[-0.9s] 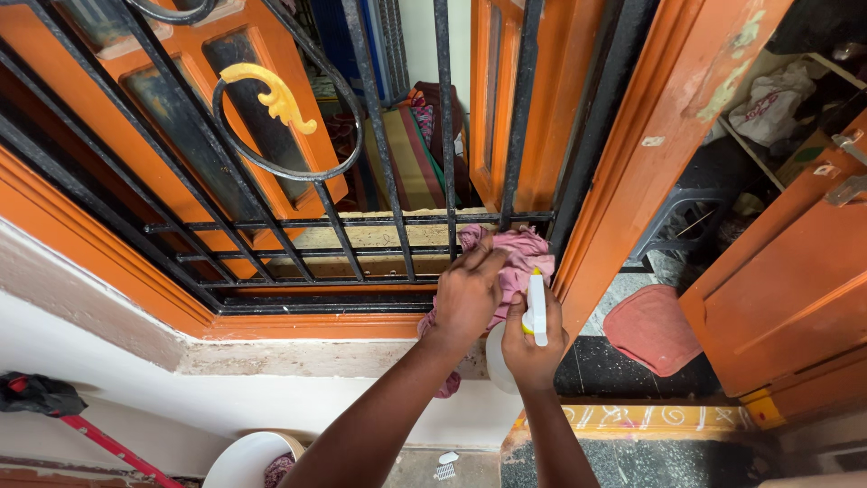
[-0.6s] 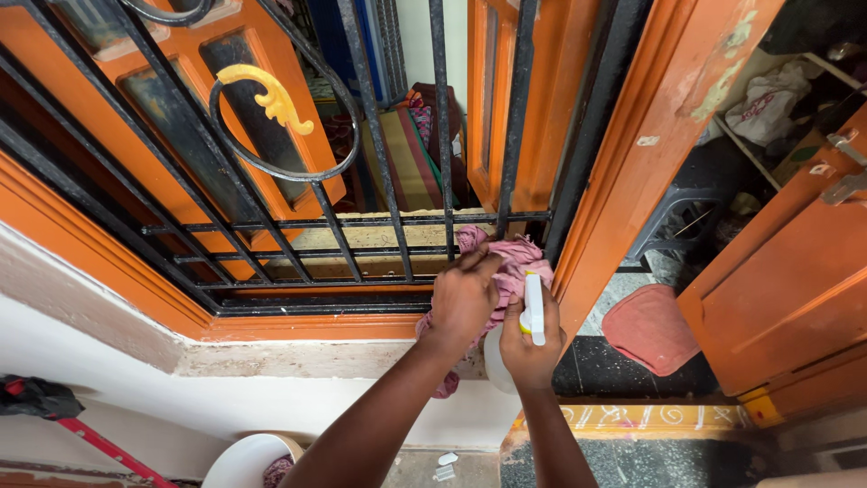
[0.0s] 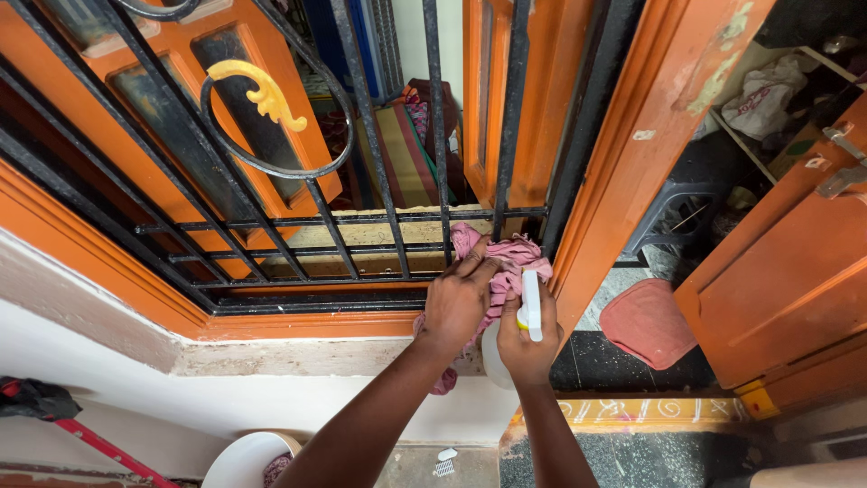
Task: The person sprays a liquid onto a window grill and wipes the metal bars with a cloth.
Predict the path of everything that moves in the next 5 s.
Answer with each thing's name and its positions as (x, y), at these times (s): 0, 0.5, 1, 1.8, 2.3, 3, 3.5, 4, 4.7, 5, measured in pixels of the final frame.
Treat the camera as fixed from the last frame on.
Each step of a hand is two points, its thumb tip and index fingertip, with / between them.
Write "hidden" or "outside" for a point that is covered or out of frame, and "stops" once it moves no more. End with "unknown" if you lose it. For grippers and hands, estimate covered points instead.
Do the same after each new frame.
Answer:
pink cloth: (507, 266) (476, 296) (474, 298) (536, 273) (542, 275) (538, 289) (543, 288) (545, 288) (539, 318) (551, 290)
white spray bottle with yellow nozzle: (516, 329) (517, 326) (520, 328) (546, 361) (544, 366) (559, 374) stops
left hand: (481, 284)/(496, 261) (474, 336)/(455, 291) (462, 322)/(453, 291) (517, 277)/(517, 264) (523, 265)/(517, 245) (531, 276)/(525, 252) (530, 269)/(524, 256) (526, 265)/(521, 238) (541, 241)/(541, 241) (527, 265)/(520, 242)
right hand: (509, 294)/(530, 279) (512, 299)/(529, 279) (507, 302)/(520, 272) (544, 330)/(563, 301) (540, 335)/(559, 305) (557, 341)/(580, 313) (565, 339)/(587, 311) (560, 341)/(579, 312) (569, 342)/(590, 314) (567, 343)/(588, 315)

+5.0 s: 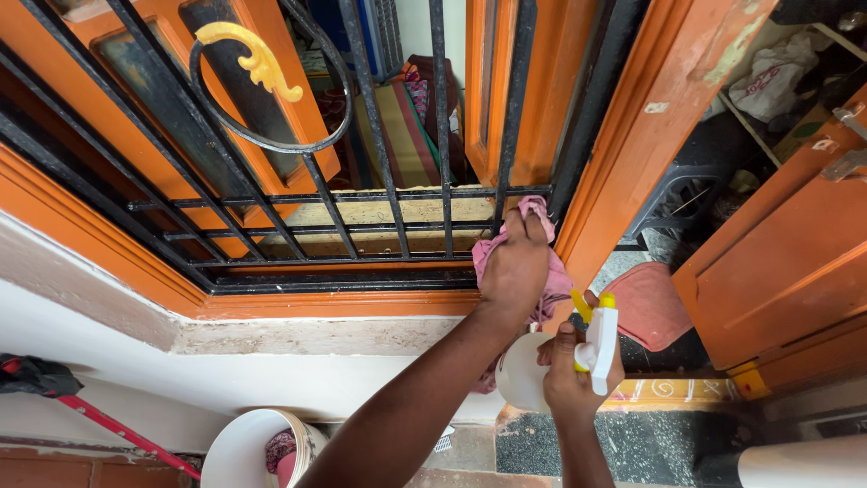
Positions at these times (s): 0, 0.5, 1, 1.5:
pink cloth: (549, 271) (507, 288) (445, 280) (419, 253)
white spray bottle with yellow nozzle: (561, 358) (563, 344) (526, 309) (502, 303)
left hand: (526, 245)/(519, 222) (479, 293)/(489, 276) (419, 252)/(438, 239) (406, 234)/(423, 198)
right hand: (565, 325)/(586, 297) (567, 306)/(590, 279) (528, 277)/(546, 250) (499, 280)/(542, 254)

